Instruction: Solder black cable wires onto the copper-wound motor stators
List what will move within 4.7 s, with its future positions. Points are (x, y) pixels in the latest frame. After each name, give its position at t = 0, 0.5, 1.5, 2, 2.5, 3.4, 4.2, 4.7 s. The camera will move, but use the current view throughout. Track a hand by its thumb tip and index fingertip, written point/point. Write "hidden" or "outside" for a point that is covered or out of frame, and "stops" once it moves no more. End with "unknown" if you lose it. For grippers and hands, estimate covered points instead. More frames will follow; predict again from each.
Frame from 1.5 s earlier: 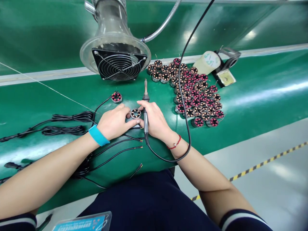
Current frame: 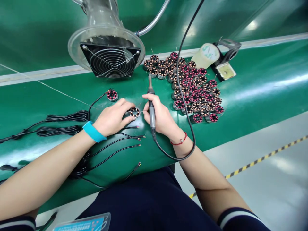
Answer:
grey soldering iron: (152, 108) (148, 110) (151, 107) (147, 107) (153, 108) (144, 110) (150, 111) (148, 110)
black cable: (128, 128) (128, 128) (128, 128) (128, 128) (128, 128) (128, 128) (130, 120) (128, 122)
thin silver solder wire: (47, 85) (47, 85) (47, 85) (47, 85) (47, 85) (47, 85) (47, 85) (47, 99)
left hand: (134, 116)/(134, 109) (134, 116)/(134, 109) (134, 117)/(136, 109) (135, 117)/(136, 109) (130, 113)/(128, 112) (131, 113)/(127, 117) (132, 121)/(127, 123) (127, 110)/(125, 109)
right hand: (146, 113)/(141, 98) (139, 110)/(137, 96) (139, 108)/(141, 91) (137, 108)/(137, 94) (143, 113)/(143, 96) (136, 119)/(133, 99) (138, 116)/(138, 97) (136, 115)/(139, 98)

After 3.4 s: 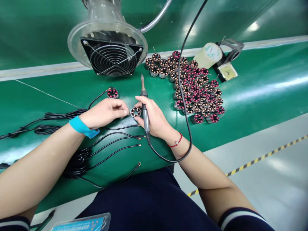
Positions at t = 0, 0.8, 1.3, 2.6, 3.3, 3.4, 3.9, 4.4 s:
grey soldering iron: (145, 109) (151, 110) (150, 110) (170, 136) (174, 139) (174, 139) (173, 138) (156, 121)
black cable: (126, 127) (130, 119) (129, 121) (129, 113) stops
thin silver solder wire: (47, 94) (47, 94) (45, 96) (57, 95) (63, 97) (64, 97) (65, 97) (62, 95)
left hand: (132, 113)/(127, 116) (133, 120)/(127, 122) (128, 109)/(126, 108) (129, 111)/(127, 115) (128, 112)/(127, 114) (127, 112)/(127, 114) (128, 111)/(128, 114) (130, 110)/(127, 113)
right hand: (136, 118)/(134, 98) (140, 115)/(140, 96) (137, 115)/(140, 97) (150, 128)/(153, 120) (150, 128)/(153, 121) (150, 128)/(152, 121) (150, 128)/(153, 120) (141, 114)/(135, 103)

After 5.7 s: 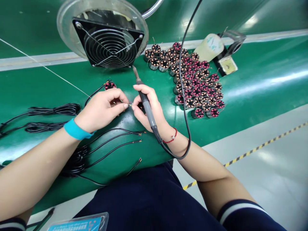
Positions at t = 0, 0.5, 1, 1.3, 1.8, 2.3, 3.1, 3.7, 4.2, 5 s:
grey soldering iron: (147, 107) (144, 109) (147, 104) (141, 109) (181, 133) (183, 134) (182, 133) (167, 121) (148, 104) (149, 110)
copper-wound motor stator: (140, 107) (138, 105) (138, 105) (132, 109) stops
black cable: (129, 105) (126, 102) (128, 105) (122, 107) (122, 106) (122, 106) (122, 105) (122, 106) (120, 103) (125, 107)
thin silver solder wire: (46, 67) (44, 72) (46, 77) (51, 86) (59, 90) (64, 91) (66, 92) (63, 89) (58, 89) (60, 83)
left hand: (127, 106)/(127, 107) (122, 102)/(123, 105) (126, 106)/(126, 108) (129, 110)/(129, 112) stops
right hand: (134, 106)/(133, 88) (139, 108)/(132, 93) (140, 111)/(137, 91) (134, 112)/(129, 93) (159, 121)/(160, 117) (159, 122)/(158, 119) (160, 122)/(160, 118) (150, 112)/(145, 99) (140, 107)/(135, 91) (137, 110)/(134, 93)

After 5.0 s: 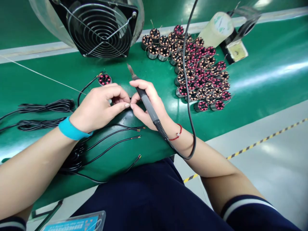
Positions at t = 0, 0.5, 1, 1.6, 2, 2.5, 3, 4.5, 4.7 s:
grey soldering iron: (147, 103) (149, 97) (162, 101) (187, 101) (187, 101) (186, 102) (161, 97) (151, 98) (145, 101)
black cable: (120, 101) (118, 97) (115, 96) (116, 97) (116, 96) (116, 96) (116, 96) (119, 97) (120, 96)
thin silver solder wire: (42, 75) (43, 67) (45, 76) (50, 79) (51, 79) (51, 78) (52, 78) (50, 86) (53, 86)
left hand: (126, 102)/(128, 105) (123, 97)/(126, 101) (121, 98)/(121, 100) (122, 99)/(121, 101) (122, 99)/(121, 101) (123, 97)/(121, 100) (123, 97)/(121, 100) (126, 97)/(125, 100) (126, 97)/(126, 100)
right hand: (134, 104)/(130, 84) (136, 102)/(136, 78) (144, 92)/(139, 81) (156, 94)/(147, 97) (156, 94)/(149, 95) (155, 95)/(148, 98) (144, 92)/(141, 74) (141, 97)/(136, 79) (138, 101)/(131, 82)

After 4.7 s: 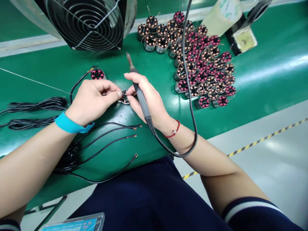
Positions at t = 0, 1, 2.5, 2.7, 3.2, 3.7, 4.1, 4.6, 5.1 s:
grey soldering iron: (141, 98) (141, 99) (144, 97) (145, 98) (145, 98) (142, 102) (143, 101) (144, 101) (148, 98)
copper-wound motor stator: (125, 98) (125, 100) (130, 101) (128, 100) (128, 100) (127, 102) (127, 102) (129, 103) (131, 104)
black cable: (115, 92) (116, 94) (117, 95) (116, 94) (118, 94) (122, 98) stops
thin silver solder wire: (37, 81) (43, 81) (55, 77) (53, 81) (49, 89) (48, 94) (47, 93) (50, 93) (54, 89)
left hand: (120, 94)/(121, 97) (122, 96)/(122, 99) (122, 98)/(126, 96) (122, 97)/(125, 94) (123, 96)/(123, 99) (123, 100)/(122, 102) (123, 97)/(121, 102) (125, 100)/(124, 103) (127, 101)/(126, 103)

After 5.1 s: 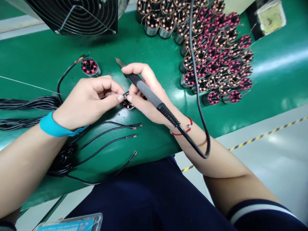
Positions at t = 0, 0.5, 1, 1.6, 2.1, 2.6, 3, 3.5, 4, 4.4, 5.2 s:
grey soldering iron: (148, 94) (146, 94) (144, 94) (146, 93) (148, 92) (143, 94) (147, 92) (142, 93) (130, 96) (136, 95) (141, 90)
copper-wound motor stator: (128, 102) (127, 101) (126, 101) (127, 100) (128, 99) (125, 98) (125, 98) (124, 97) (122, 93) (123, 93) (125, 93)
black cable: (118, 95) (118, 94) (117, 94) (118, 93) (118, 91) stops
thin silver solder wire: (31, 85) (29, 87) (28, 85) (29, 85) (28, 86) (24, 85) (21, 86) (17, 87) (8, 89) (3, 85) outside
left hand: (124, 98)/(123, 99) (122, 96)/(122, 98) (122, 96)/(123, 99) (122, 95)/(121, 97) (122, 92)/(122, 98) (119, 95)/(119, 98) (116, 91)/(114, 97) (118, 95)/(116, 98) (116, 92)/(114, 96) (119, 92)/(116, 96) (118, 91)/(117, 96)
right hand: (129, 98)/(124, 72) (131, 98)/(123, 72) (131, 98)/(122, 73) (134, 96)/(125, 69) (133, 94)/(128, 66) (128, 95)/(121, 67) (133, 92)/(125, 68) (128, 92)/(122, 67) (121, 95)/(115, 71) (128, 94)/(120, 71) (128, 88)/(123, 65)

